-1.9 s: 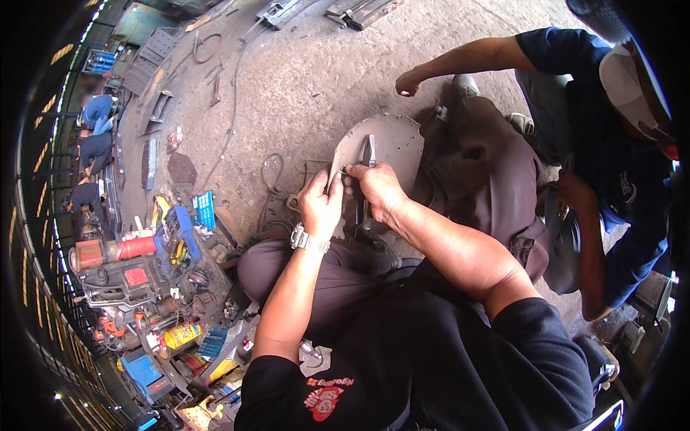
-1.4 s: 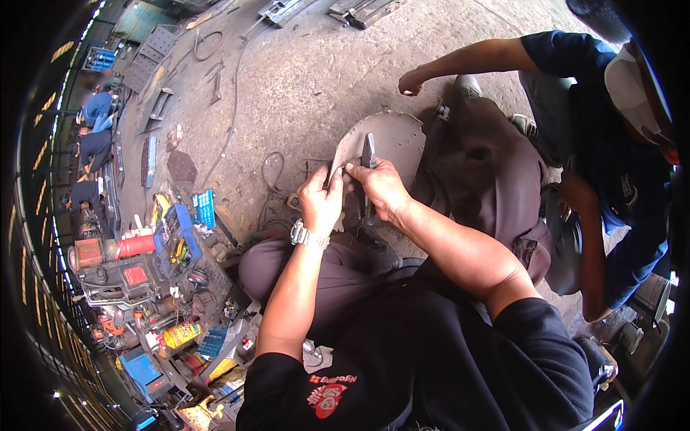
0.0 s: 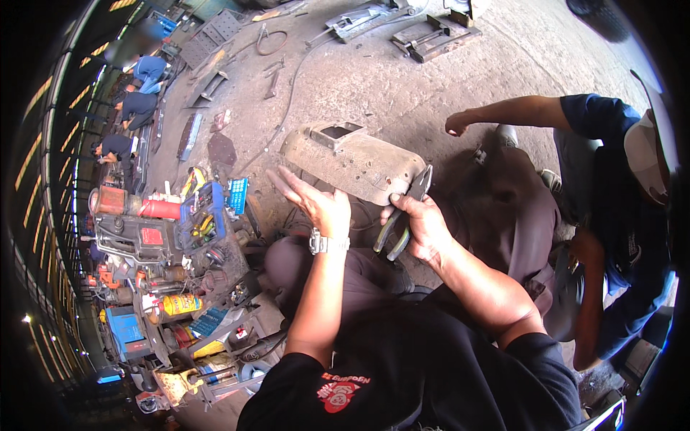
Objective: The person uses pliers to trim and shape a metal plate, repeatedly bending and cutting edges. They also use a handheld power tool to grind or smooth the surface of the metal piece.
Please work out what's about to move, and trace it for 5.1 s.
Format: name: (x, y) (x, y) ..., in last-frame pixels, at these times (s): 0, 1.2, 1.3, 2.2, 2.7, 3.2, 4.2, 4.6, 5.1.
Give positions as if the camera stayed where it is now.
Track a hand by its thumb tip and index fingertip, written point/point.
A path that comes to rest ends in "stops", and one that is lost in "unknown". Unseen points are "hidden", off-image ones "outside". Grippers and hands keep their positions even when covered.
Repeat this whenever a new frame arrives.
beige welding face shield: (351, 162) (326, 168) (324, 169) (345, 184) (347, 169) (347, 166) (343, 162) (346, 163) (341, 158)
pliers with black and yellow handles: (405, 210) (420, 215) (412, 223) (383, 207) (377, 199) (384, 189) (384, 200) (386, 196) (380, 195)
left hand: (328, 184)/(287, 166) (344, 187)/(339, 174) (343, 187)/(339, 174) (363, 198)/(361, 188) (359, 196)/(357, 194) (357, 190)/(356, 183) (354, 185)/(353, 178) stops
right hand: (392, 197)/(391, 194) (405, 214)/(406, 205) (398, 232)/(397, 212) (400, 223)/(393, 190) (395, 217)/(388, 187) (400, 206)/(396, 176) (387, 214)/(392, 204) (389, 210)/(393, 192) (392, 215)/(396, 182)

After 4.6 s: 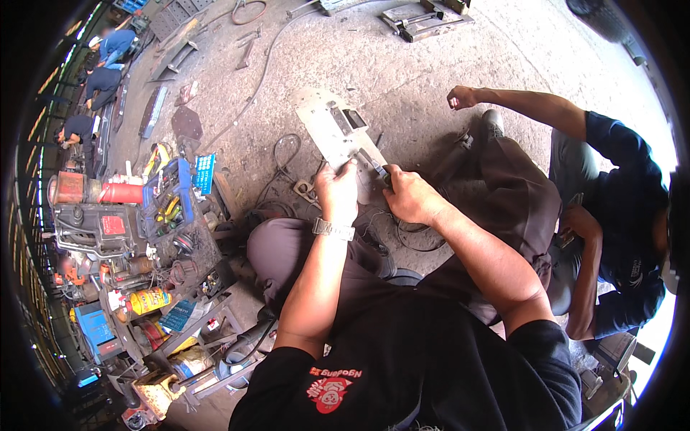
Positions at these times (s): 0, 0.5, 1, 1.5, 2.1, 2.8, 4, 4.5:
beige welding face shield: (341, 137) (338, 130) (330, 128) (329, 126) (341, 136) (339, 144) (339, 139) (354, 160)
pliers with black and yellow handles: (385, 176) (378, 174) (371, 170) (369, 170) (384, 173) (380, 170) (386, 194) (392, 168)
left hand: (351, 161)/(350, 153) (354, 158)/(354, 151) (350, 163)/(348, 157) (348, 160)/(345, 156) (351, 160)/(350, 150) (348, 159)/(348, 153) (345, 164)/(346, 157) (354, 172)/(352, 170)
right hand: (388, 191)/(392, 172) (392, 196)/(395, 161) (385, 195)/(390, 158) (382, 192)/(385, 158) (392, 186)/(392, 158) (393, 182)/(394, 169) (377, 203)/(385, 204) (409, 171)/(404, 151)

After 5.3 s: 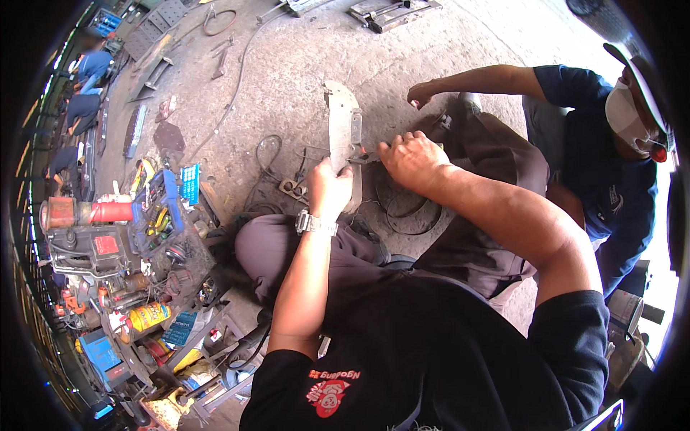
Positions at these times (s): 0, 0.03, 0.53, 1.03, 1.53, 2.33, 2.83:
beige welding face shield: (344, 142) (345, 142) (360, 125) (344, 157) (347, 159) (352, 175) (349, 173)
pliers with black and yellow handles: (375, 157) (376, 158) (393, 194) (379, 158) (374, 156) (376, 179) (374, 177)
left hand: (349, 168)/(342, 162) (350, 168)/(343, 164) (349, 168)/(343, 166) (346, 167)/(345, 161) (349, 167)/(348, 163) (353, 187)/(352, 183) (352, 186)/(351, 181)
right hand: (395, 161)/(393, 150) (396, 162)/(395, 152) (379, 197)/(379, 205) (399, 165)/(390, 147) (395, 159)/(384, 144) (393, 180)/(392, 173) (390, 179)/(390, 173)

